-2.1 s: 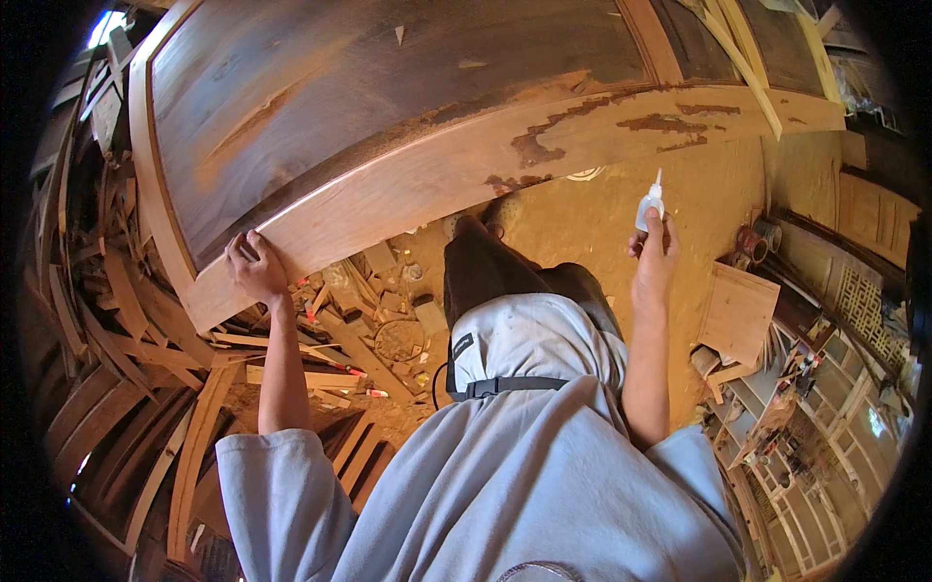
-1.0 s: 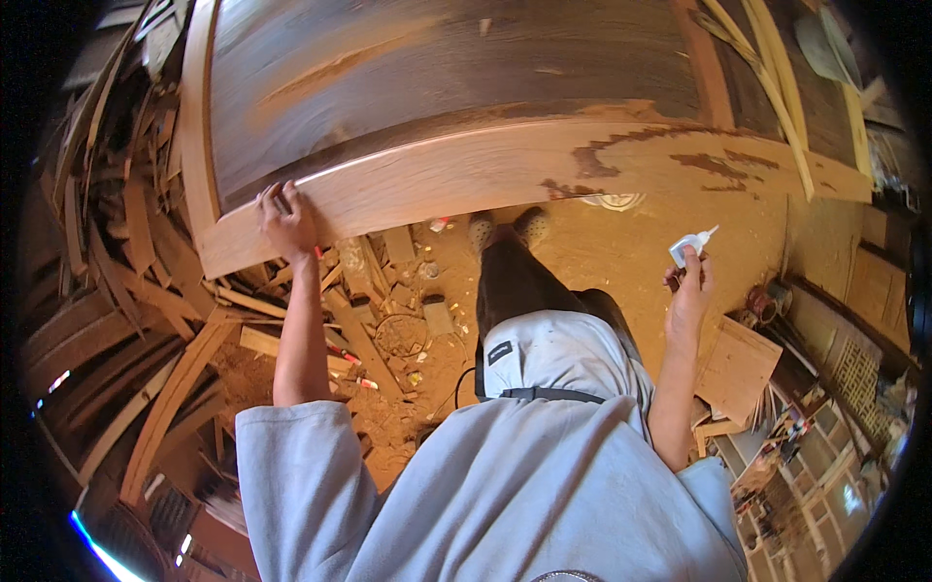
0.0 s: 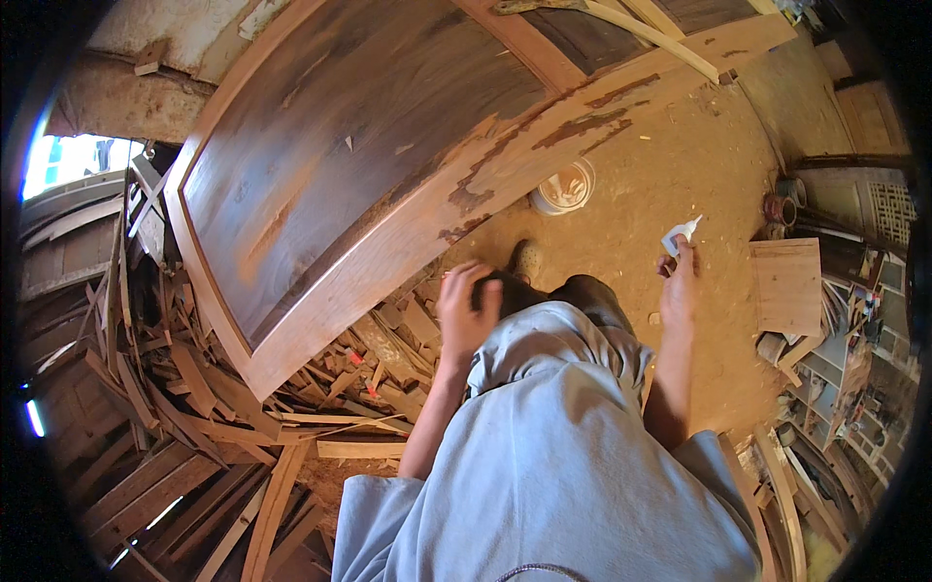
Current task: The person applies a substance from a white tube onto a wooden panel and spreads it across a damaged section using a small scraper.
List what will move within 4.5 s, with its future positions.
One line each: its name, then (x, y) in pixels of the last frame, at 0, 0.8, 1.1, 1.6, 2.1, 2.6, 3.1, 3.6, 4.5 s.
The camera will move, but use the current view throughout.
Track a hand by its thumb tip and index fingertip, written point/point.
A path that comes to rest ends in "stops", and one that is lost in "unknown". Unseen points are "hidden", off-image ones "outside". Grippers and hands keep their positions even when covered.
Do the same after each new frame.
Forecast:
small white glue bottle: (679, 237) (677, 253) (676, 252) (667, 248) (656, 242) (556, 215) (539, 208) stops
left hand: (496, 283)/(485, 266) (575, 313)/(603, 277) (560, 282)/(571, 246) (569, 280)/(566, 232) (533, 244)/(522, 202) (475, 306)/(469, 300) (432, 354)/(434, 351) (442, 329)/(442, 324) (443, 336)/(444, 332)
right hand: (682, 239)/(678, 241) (679, 254)/(673, 259) (680, 252)/(673, 255) (670, 248)/(664, 252) (658, 246)/(653, 248) (555, 222)/(556, 222) (538, 214)/(543, 216) (538, 212)/(543, 211) (539, 204)/(548, 209)

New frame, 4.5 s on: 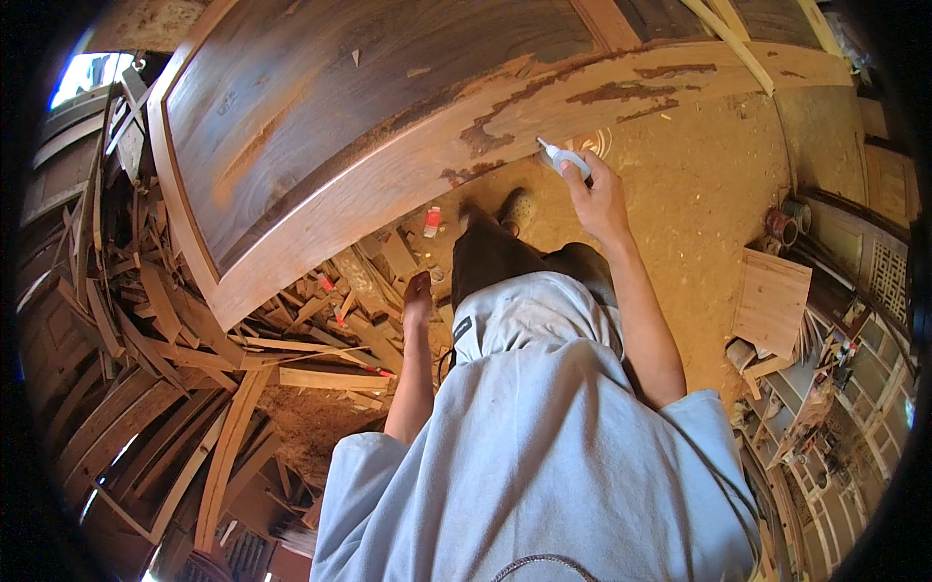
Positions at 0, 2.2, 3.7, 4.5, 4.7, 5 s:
small white glue bottle: (566, 162) (565, 164) (666, 293) (763, 282) (764, 258) (794, 205)
right hand: (564, 163)/(571, 169) (561, 168)/(566, 170) (665, 293)/(662, 292) (763, 283)/(758, 283) (767, 259)/(761, 259) (794, 206)/(788, 206)

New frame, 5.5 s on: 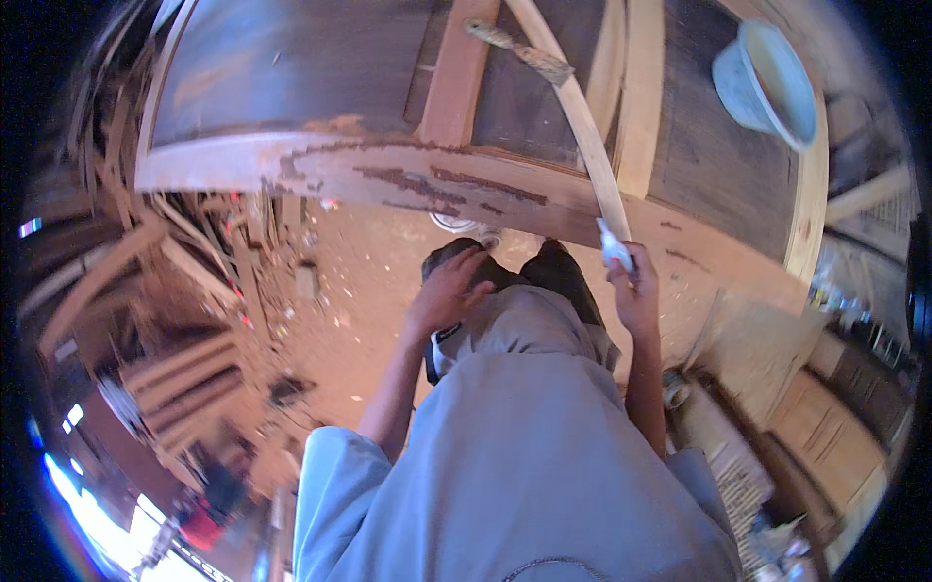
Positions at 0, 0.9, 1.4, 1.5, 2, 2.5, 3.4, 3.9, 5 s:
small white glue bottle: (615, 249) (544, 175) (543, 170) (543, 170) (545, 171) (544, 174) (541, 161) (555, 246) (342, 384)
left hand: (488, 287)/(481, 251) (570, 367)/(566, 363) (535, 378)/(536, 372) (543, 376)/(544, 370) (534, 369)/(533, 363) (536, 370)/(535, 365) (523, 341)/(519, 339) (554, 287)/(531, 259) (347, 382)/(338, 368)
right hand: (615, 260)/(617, 254) (545, 178)/(542, 174) (542, 174)/(541, 170) (541, 174)/(540, 171) (544, 176)/(543, 173) (542, 178)/(544, 174) (546, 173)/(549, 158) (568, 250)/(558, 237) (361, 306)/(361, 290)

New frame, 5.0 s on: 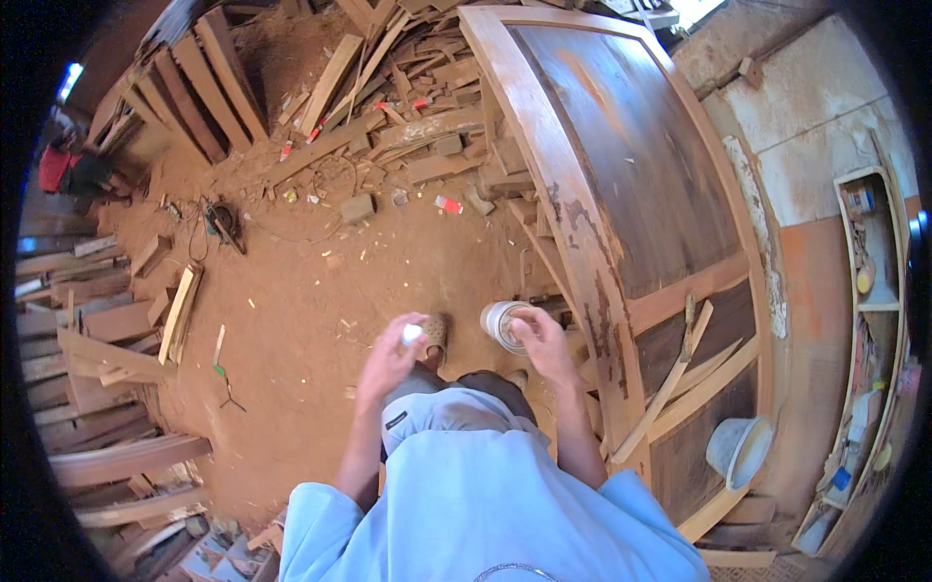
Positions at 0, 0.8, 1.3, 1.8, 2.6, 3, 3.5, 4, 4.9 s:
small white glue bottle: (412, 335) (420, 240) (453, 212) (419, 212) (416, 259) (462, 312) (531, 378) (504, 249) (543, 143)
left hand: (425, 340)/(424, 322) (432, 248)/(433, 229) (467, 218)/(466, 204) (434, 220)/(437, 203) (427, 271)/(438, 255) (472, 325)/(483, 307) (536, 395)/(548, 376) (501, 255)/(516, 245) (487, 104)/(493, 105)
right hand: (517, 325)/(516, 315) (542, 265)/(567, 246) (541, 239)/(561, 215) (590, 232)/(604, 230) (513, 357)/(516, 358) (505, 384)/(506, 379) (526, 389)/(526, 370) (510, 259)/(503, 241) (550, 143)/(548, 140)

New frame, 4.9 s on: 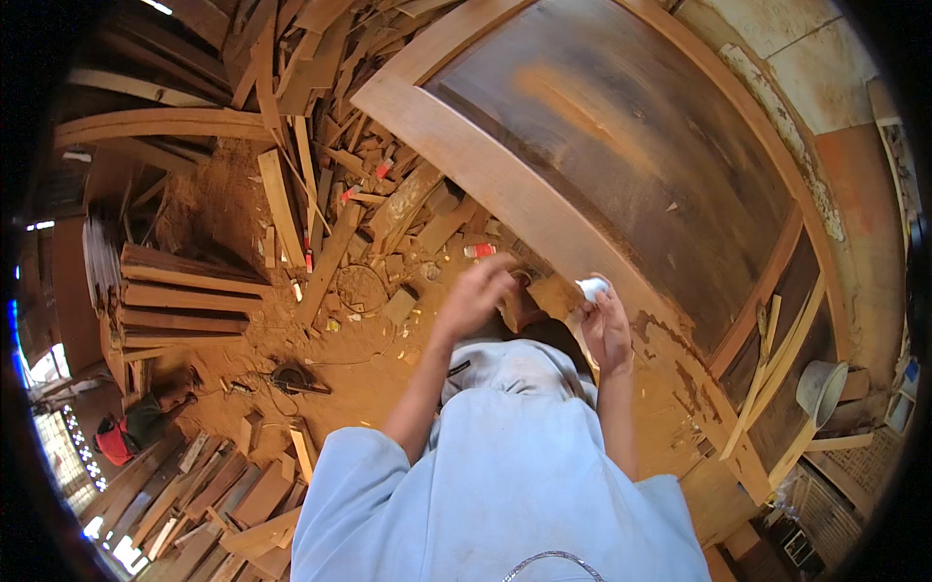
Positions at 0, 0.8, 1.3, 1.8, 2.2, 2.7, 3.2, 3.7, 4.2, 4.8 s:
small white glue bottle: (593, 290) (565, 211) (567, 214) (568, 213) (567, 213) (568, 216) (569, 216) (567, 213) (535, 204) (535, 205)
left hand: (509, 282)/(511, 263) (421, 105)/(419, 102) stops
right hand: (603, 292)/(594, 275) (560, 209)/(563, 206) (564, 211)/(566, 211) (563, 211)/(567, 210) (563, 209)/(567, 209) (565, 211)/(568, 211) (565, 212)/(569, 212) (563, 209)/(565, 209) (531, 204)/(533, 198) (530, 205)/(534, 200)

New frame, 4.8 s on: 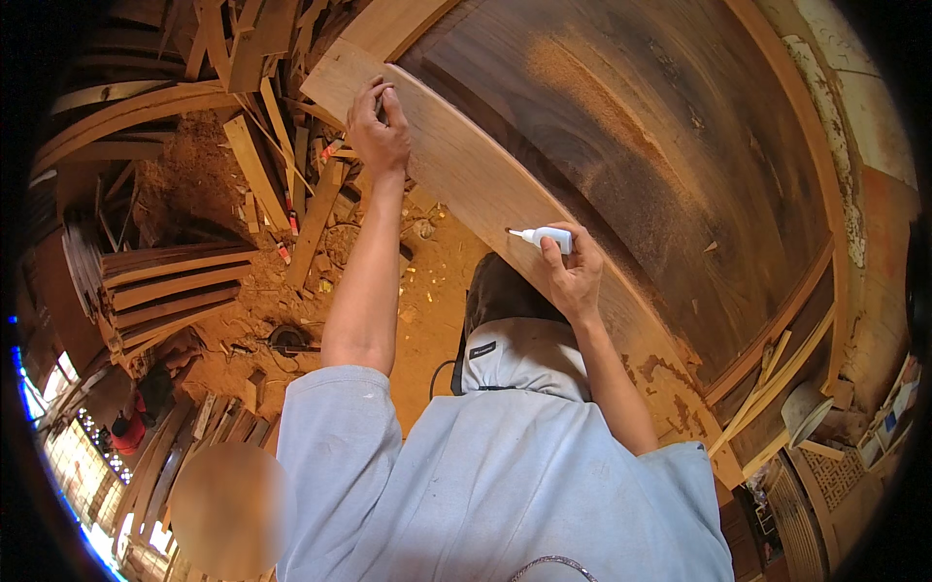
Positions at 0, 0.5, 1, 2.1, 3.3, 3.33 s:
small white glue bottle: (550, 239) (551, 241) (698, 218) (710, 159) stops
left hand: (390, 90)/(389, 86) (388, 90)/(387, 86) (387, 95)/(382, 88) (386, 98)/(369, 80) unknown
right hand: (545, 241)/(549, 230) (546, 241)/(550, 231) (709, 224)/(699, 213) (709, 154)/(708, 160) stops

